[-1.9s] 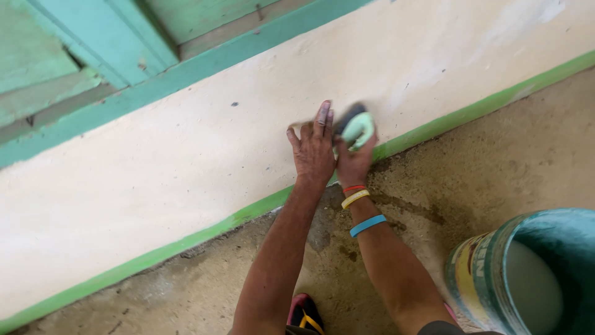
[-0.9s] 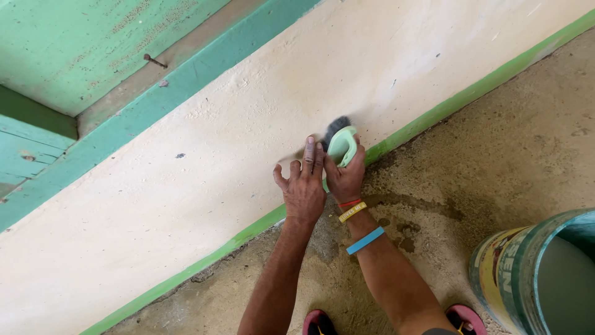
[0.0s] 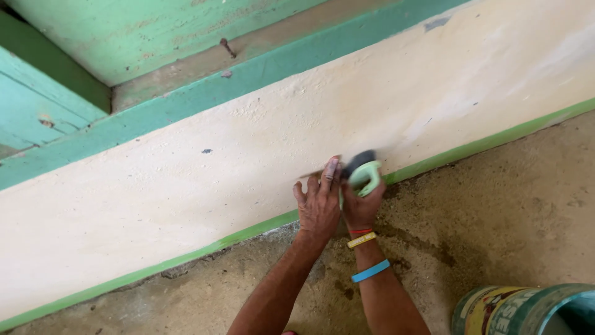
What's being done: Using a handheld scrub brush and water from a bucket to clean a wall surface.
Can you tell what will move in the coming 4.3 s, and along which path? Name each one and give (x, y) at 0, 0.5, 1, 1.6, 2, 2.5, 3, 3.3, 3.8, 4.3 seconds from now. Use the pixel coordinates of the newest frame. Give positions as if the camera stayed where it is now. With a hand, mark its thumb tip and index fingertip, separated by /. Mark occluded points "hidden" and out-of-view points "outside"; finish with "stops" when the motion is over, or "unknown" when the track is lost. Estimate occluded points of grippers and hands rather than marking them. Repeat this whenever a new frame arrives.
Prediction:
light green scrub brush: (362, 173) (395, 170) (356, 184) (388, 174) (371, 182) (384, 178) (376, 183) (389, 178) (362, 188) (355, 198)
right hand: (355, 175)/(382, 167) (368, 174)/(394, 169) (350, 183)/(380, 176) (369, 176)/(397, 176) (361, 182)/(387, 182) (378, 176)/(398, 177) (367, 181)/(383, 183) (380, 175)/(395, 178) (362, 184)/(380, 186) (356, 191)/(380, 192)

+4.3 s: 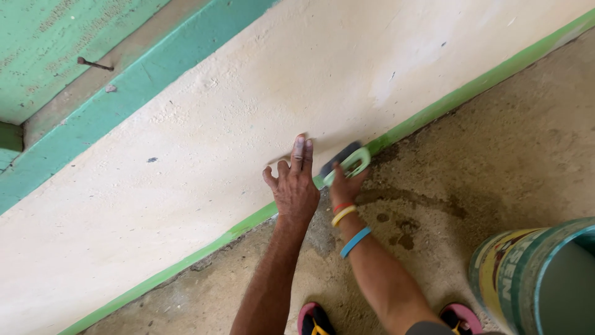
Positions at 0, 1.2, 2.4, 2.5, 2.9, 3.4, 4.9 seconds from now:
light green scrub brush: (346, 163) (361, 139) (361, 151) (366, 154) stops
left hand: (299, 175)/(307, 140) (302, 184)/(311, 154) stops
right hand: (344, 155)/(371, 151) (355, 141)/(382, 138) (357, 150)/(376, 148) (360, 153)/(379, 153) (361, 160)/(378, 162) (366, 156)/(385, 163) (359, 157)/(367, 164)

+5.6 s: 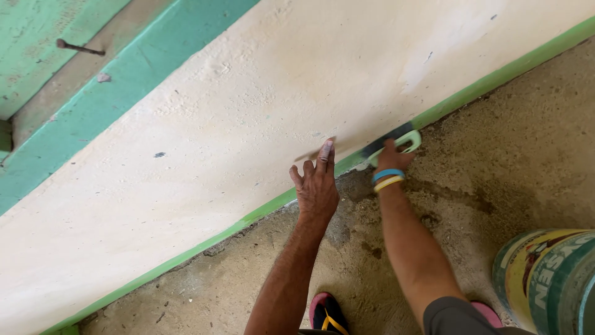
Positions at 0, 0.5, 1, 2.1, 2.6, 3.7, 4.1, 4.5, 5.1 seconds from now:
light green scrub brush: (392, 143) (396, 139) (394, 145) (368, 164) (364, 150) (393, 93) (428, 102) (399, 150) (404, 143)
left hand: (321, 180)/(326, 145) (322, 179)/(325, 145) (322, 181)/(325, 147) (323, 178)/(325, 146) (323, 179)/(323, 146) (321, 186)/(328, 146) (343, 165)/(331, 135) (379, 187)/(379, 133) (386, 173)/(383, 134)
right hand: (381, 146)/(397, 149) (385, 142)/(400, 145) (387, 144)/(393, 150) (365, 159)/(383, 167) (363, 147)/(377, 151) (361, 101)/(413, 88) (403, 109)/(448, 97) (378, 163)/(410, 158) outside

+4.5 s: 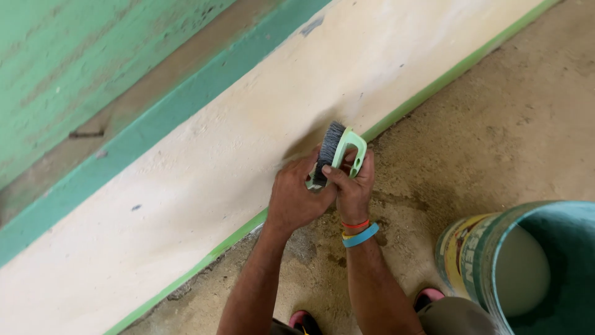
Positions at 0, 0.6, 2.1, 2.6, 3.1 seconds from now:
light green scrub brush: (339, 154) (342, 148) (353, 150) (353, 160) (361, 177)
teal bucket with yellow label: (522, 270) (522, 270) hidden outside outside
left hand: (331, 182)/(324, 144) (334, 171)/(327, 144) (349, 170)/(339, 148) (348, 178)/(341, 156) (348, 194)/(343, 170)
right hand: (327, 165)/(348, 158) (510, 253)/(555, 253) unknown

